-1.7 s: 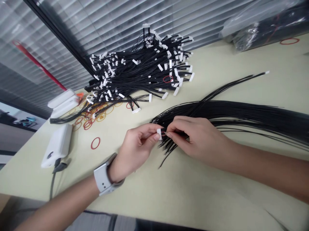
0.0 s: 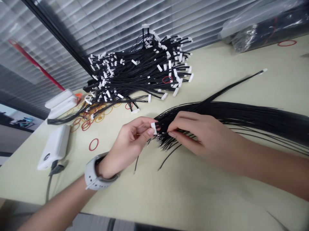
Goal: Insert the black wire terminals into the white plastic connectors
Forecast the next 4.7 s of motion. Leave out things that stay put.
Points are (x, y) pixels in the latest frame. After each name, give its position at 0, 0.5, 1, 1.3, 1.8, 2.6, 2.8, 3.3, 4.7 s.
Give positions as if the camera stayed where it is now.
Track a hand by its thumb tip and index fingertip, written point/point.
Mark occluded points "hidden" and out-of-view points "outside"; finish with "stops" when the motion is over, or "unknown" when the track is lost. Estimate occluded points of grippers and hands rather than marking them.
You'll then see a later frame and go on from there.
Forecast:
white plastic connector: (154, 128) (155, 130) (156, 131) (157, 132) (159, 135) (155, 131) (155, 130) (151, 127) (152, 128)
black wire with metal terminal: (168, 133) (168, 128) (169, 130) (169, 130) (168, 134) (169, 131) (170, 130) (176, 124) (169, 134)
left hand: (158, 130)/(160, 125) (159, 132)/(160, 127) (159, 132)/(163, 128) (159, 134)/(164, 129) (162, 138)/(167, 133) (160, 132)/(162, 128) (158, 131)/(161, 128) (156, 128)/(158, 125) (157, 129)/(158, 126)
right hand: (173, 132)/(170, 136) (175, 128)/(176, 135) (175, 131)/(176, 138) (176, 131)/(176, 138) (176, 134)/(176, 141) (175, 132)/(172, 135) (174, 130)/(177, 135) (176, 123)/(187, 130) (174, 133)/(175, 138)

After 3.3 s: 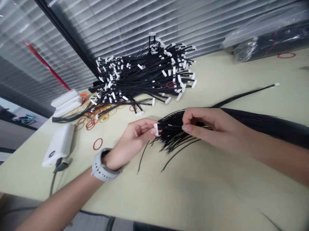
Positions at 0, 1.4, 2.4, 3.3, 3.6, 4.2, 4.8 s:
white plastic connector: (156, 129) (157, 130) (160, 132) (161, 133) stops
black wire with metal terminal: (181, 127) (173, 137) stops
left hand: (161, 130)/(163, 127) (163, 131)/(163, 129) (164, 133)/(166, 130) (165, 134)/(167, 130) (166, 135)/(168, 130) stops
right hand: (182, 126)/(191, 133) (178, 136)/(179, 141) (180, 136)/(180, 144) (181, 137)/(178, 142) (182, 137)/(179, 142) (183, 140)/(180, 146) (182, 139)/(180, 145)

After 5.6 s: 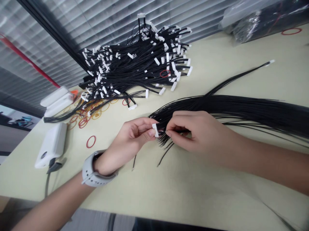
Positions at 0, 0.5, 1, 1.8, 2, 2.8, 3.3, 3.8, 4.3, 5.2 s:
right hand: (173, 132)/(171, 138) (171, 132)/(168, 138) (169, 131)/(168, 138) (167, 131)/(167, 138) (166, 131)/(166, 137) (172, 131)/(175, 136) (173, 132)/(176, 138) (172, 131)/(175, 137) (171, 132)/(174, 138) (174, 135)/(161, 121)

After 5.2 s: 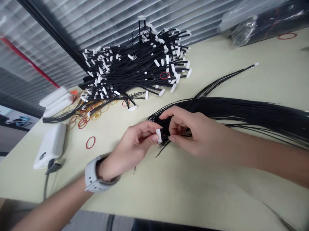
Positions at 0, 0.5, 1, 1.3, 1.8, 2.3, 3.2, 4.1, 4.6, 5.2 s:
white plastic connector: (159, 135) (157, 134) (156, 134) (157, 134) (157, 135) (157, 133) (154, 133) (155, 133) (155, 132) (146, 122)
black wire with metal terminal: (168, 137) (165, 137) (163, 137) (163, 136) (163, 135) (165, 136) (164, 135) (164, 135) (162, 137) hidden
left hand: (162, 135)/(165, 132) (162, 133)/(163, 130) (161, 133)/(162, 128) (161, 134)/(162, 130) (161, 135)/(163, 131) (160, 133)/(163, 130) (158, 132)/(160, 129) (159, 133)/(161, 129) (159, 132)/(161, 127) (150, 124)/(153, 119)
right hand: (174, 136)/(161, 123) (169, 133)/(170, 139) (174, 134)/(168, 138) (172, 134)/(169, 139) (172, 134)/(171, 138) (177, 135)/(171, 138) (183, 133)/(169, 135) (182, 134)/(168, 138) (167, 138)/(160, 134) (176, 128)/(162, 125)

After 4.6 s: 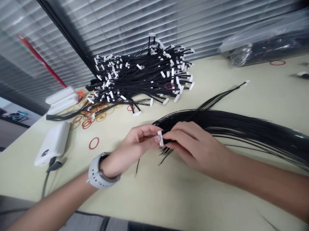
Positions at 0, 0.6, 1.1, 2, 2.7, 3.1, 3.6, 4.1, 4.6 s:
white plastic connector: (160, 138) (153, 127) (150, 127) (152, 128) (154, 131) (154, 132) (156, 134) stops
black wire with metal terminal: hidden hidden hidden (172, 129) (172, 131) (173, 131) (172, 133) (172, 135) (172, 138)
left hand: (164, 138)/(166, 133) (157, 130)/(159, 126) (154, 125)/(154, 127) (158, 129)/(161, 130) (158, 132)/(162, 132) (158, 132)/(162, 133) (158, 135)/(164, 134) (159, 137)/(164, 134) (161, 136)/(165, 133)
right hand: (171, 144)/(165, 139) (180, 135)/(168, 132) (183, 135)/(178, 140) (178, 129)/(177, 135) (178, 132)/(180, 139) (180, 131)/(182, 138) (178, 133)/(179, 140) (179, 136)/(179, 143) (179, 138)/(178, 145)

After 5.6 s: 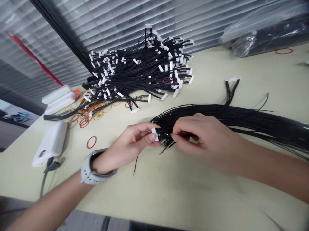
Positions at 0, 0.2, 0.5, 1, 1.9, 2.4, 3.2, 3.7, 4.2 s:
white plastic connector: (155, 134) (156, 137) (157, 137) (159, 138) (162, 142) (163, 139) (162, 141) (161, 137) (162, 138)
black wire with metal terminal: (170, 135) (169, 137) (167, 137) (167, 139) (168, 141) (168, 138) (168, 138) (168, 136) (167, 135)
left hand: (159, 135)/(164, 133) (160, 139)/(165, 136) (160, 140)/(165, 137) (162, 141)/(166, 141) (165, 146)/(168, 146) (166, 141)/(170, 142) (168, 145)/(168, 143) (165, 138)/(169, 140) (167, 140)/(167, 142)
right hand: (180, 135)/(181, 144) (177, 137)/(179, 146) (172, 136)/(173, 144) (173, 138)/(174, 146) (176, 140)/(175, 147) (176, 139)/(176, 144) (175, 138)/(174, 147) (176, 133)/(170, 139) (175, 132)/(170, 137)

